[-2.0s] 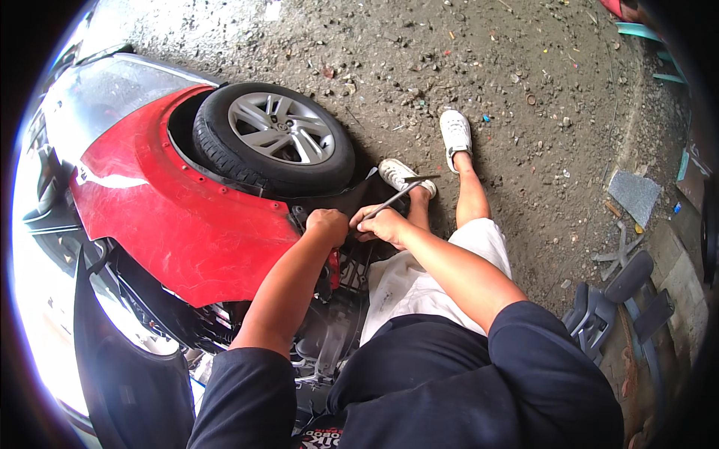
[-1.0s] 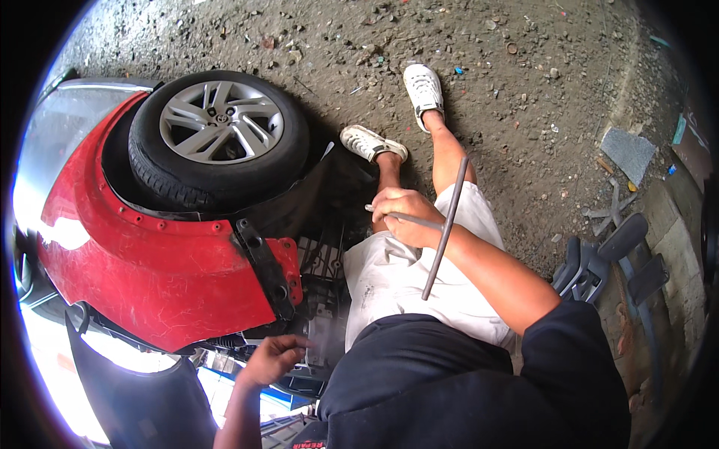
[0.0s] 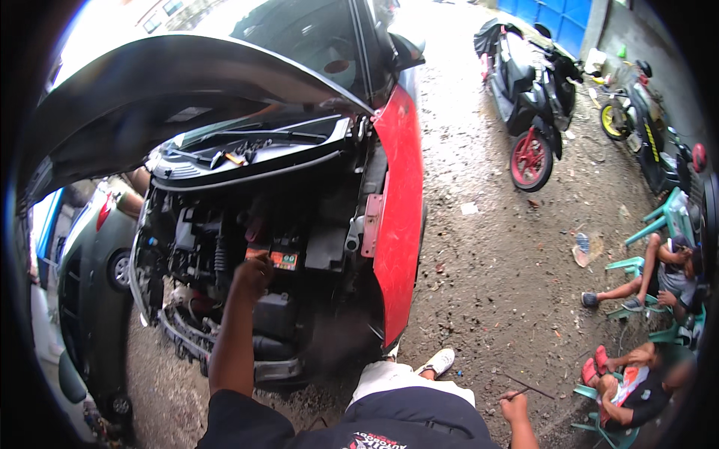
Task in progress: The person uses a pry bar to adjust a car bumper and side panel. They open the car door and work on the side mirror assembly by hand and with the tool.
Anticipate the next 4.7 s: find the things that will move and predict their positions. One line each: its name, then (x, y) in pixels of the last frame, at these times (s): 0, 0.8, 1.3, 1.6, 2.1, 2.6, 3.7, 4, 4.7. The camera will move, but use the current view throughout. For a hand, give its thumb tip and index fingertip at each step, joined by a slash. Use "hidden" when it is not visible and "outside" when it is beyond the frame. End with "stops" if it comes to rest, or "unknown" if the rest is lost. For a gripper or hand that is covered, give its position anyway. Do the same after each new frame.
metal T-handle wrench: (519, 391) (518, 415) (550, 353) (556, 295) (527, 132) (403, 28) (357, 74) (350, 64) (333, 62)
left hand: (263, 266)/(266, 257) (305, 236)/(306, 228) (365, 293)/(359, 282) (392, 304)/(385, 293) (427, 183)/(423, 174) (409, 138)/(388, 128) (348, 79)/(341, 81) (354, 64)/(347, 68) (346, 77)/(337, 78)
right hand: (502, 402)/(500, 400) (496, 420)/(493, 419) (540, 351)/(539, 355) (554, 296)/(549, 299) (531, 137)/(531, 142) (399, 16)/(404, 23) (346, 64)/(338, 57) (366, 61)/(357, 58) (379, 58)/(380, 60)

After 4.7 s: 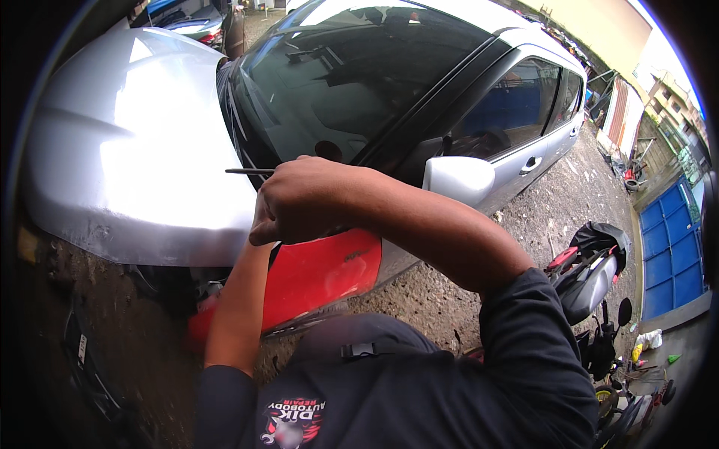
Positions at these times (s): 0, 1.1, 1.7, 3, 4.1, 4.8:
metal T-handle wrench: (261, 173) (291, 194) (293, 204) (296, 188) (352, 190) (469, 219)
left hand: (292, 188)/(292, 179) (308, 166)/(314, 177) (309, 166)/(314, 176) (316, 183)/(317, 188) (330, 232)/(329, 229) (234, 180)/(231, 182)
right hand: (252, 230)/(291, 220) (256, 176)/(287, 176) (247, 181)/(282, 190) (280, 168)/(286, 138) (367, 157)/(358, 153) (475, 204)/(466, 197)

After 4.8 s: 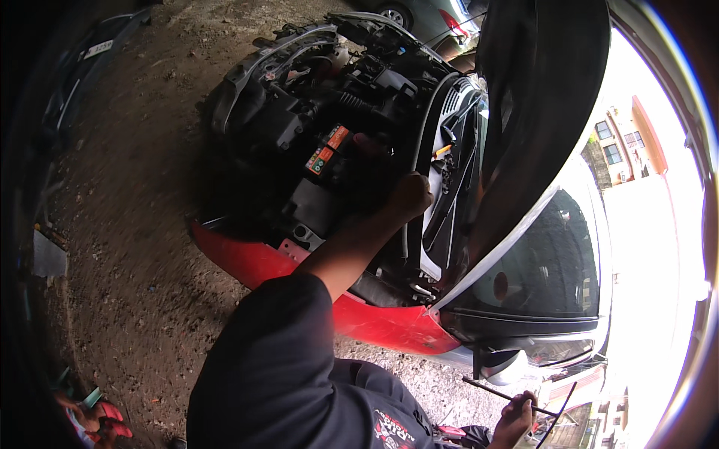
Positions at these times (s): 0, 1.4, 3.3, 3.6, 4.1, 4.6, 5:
metal T-handle wrench: (519, 402) outside outside (248, 446) (253, 442) outside outside
silver car front door with side mirror: (507, 355) (507, 355) (492, 385) (490, 403) (485, 411) (479, 415) (471, 403)
left hand: (429, 197)/(424, 193) (449, 392)/(452, 387) (483, 413)/(489, 404) (470, 431)/(477, 424) (462, 441)/(468, 435) (440, 444)/(453, 443) (365, 388)/(369, 376)
right hand: (531, 400)/(528, 392) outside outside outside/(249, 443) (263, 447)/(259, 439) outside outside

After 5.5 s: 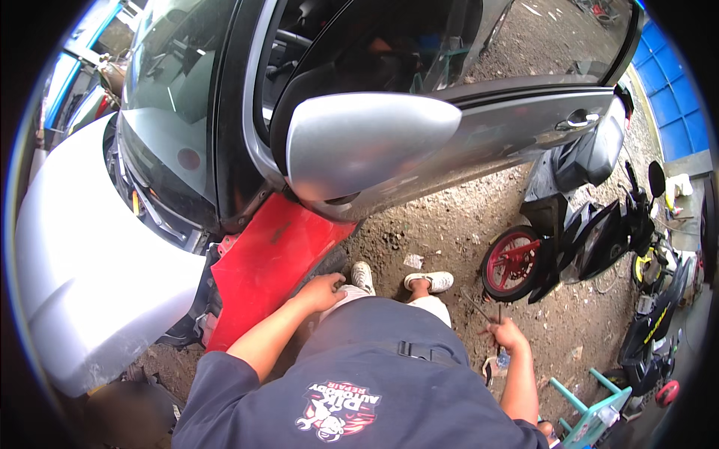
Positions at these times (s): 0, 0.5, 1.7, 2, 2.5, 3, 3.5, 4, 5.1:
metal T-handle wrench: (499, 329) (409, 279) (479, 312) (478, 317) (465, 318) (468, 321) (440, 309) (367, 253) (344, 238)
silver car front door with side mirror: (472, 112) (472, 112) (479, 110) (489, 113) (484, 111) (487, 118) (472, 140) (488, 137) (488, 137)
left hand: (346, 294)/(344, 278) (290, 193)/(293, 170) outside outside outside outside unknown
right hand: (490, 329)/(488, 319) (428, 302)/(418, 284) (481, 331)/(476, 318) (476, 338)/(474, 324) (465, 341)/(463, 327) (468, 342)/(466, 328) (453, 340)/(448, 325) (384, 274)/(377, 258) (366, 268)/(360, 259)

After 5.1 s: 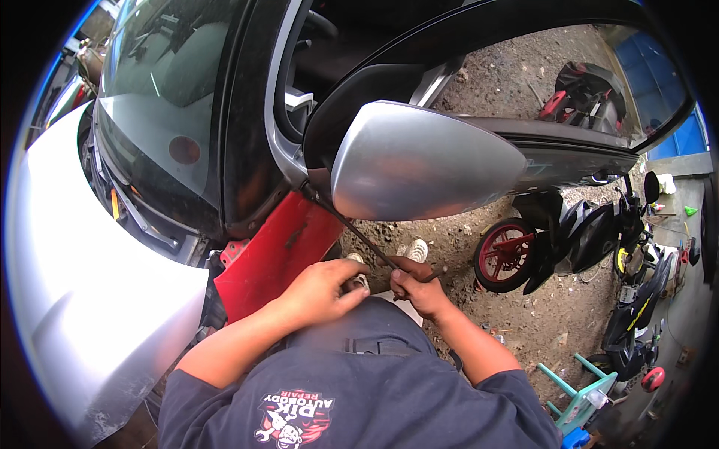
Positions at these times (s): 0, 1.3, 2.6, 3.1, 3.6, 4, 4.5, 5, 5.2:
metal T-handle wrench: (366, 241) (384, 268) (381, 267) (383, 265) (381, 266) (383, 263) (378, 263) stops
left hand: (365, 294)/(366, 273) (371, 258)/(375, 254) (365, 253)/(369, 250) (361, 253)/(369, 246) (359, 252)/(368, 245) (357, 252)/(370, 241) (361, 249)/(365, 246) stops
right hand: (393, 273)/(383, 263) (392, 316)/(397, 295) (396, 288)/(400, 268) (399, 288)/(402, 272) (412, 286)/(383, 282) (399, 291)/(401, 268) (403, 288)/(401, 263) (394, 293)/(392, 271) (395, 289)/(406, 264)

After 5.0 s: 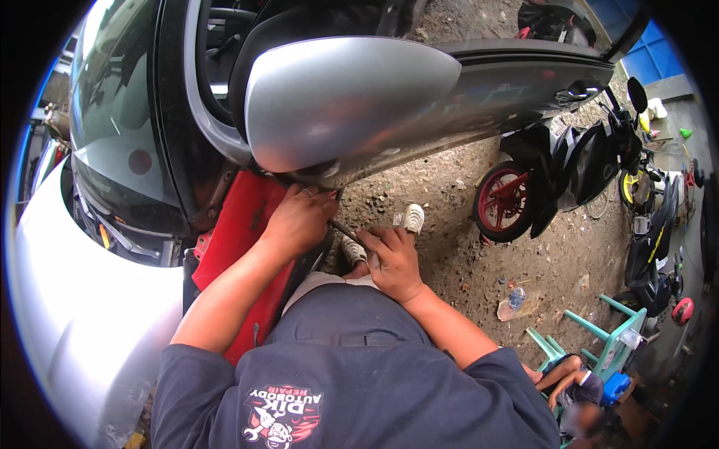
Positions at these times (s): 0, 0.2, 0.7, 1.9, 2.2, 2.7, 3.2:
metal T-handle wrench: (343, 228) (346, 231) (345, 228) (356, 235) (380, 223) (399, 235) (420, 239)
left hand: (324, 217)/(330, 210) (323, 218)/(330, 211) (323, 218)/(331, 209) (327, 223)/(336, 208) (308, 212)/(278, 180) (318, 178)/(274, 166) (331, 176)/(280, 168)
right hand: (373, 254)/(363, 231) (374, 250)/(380, 221) (374, 253)/(365, 226) (375, 257)/(370, 238) (425, 261)/(419, 249) (454, 272)/(450, 259) (473, 274)/(469, 260)

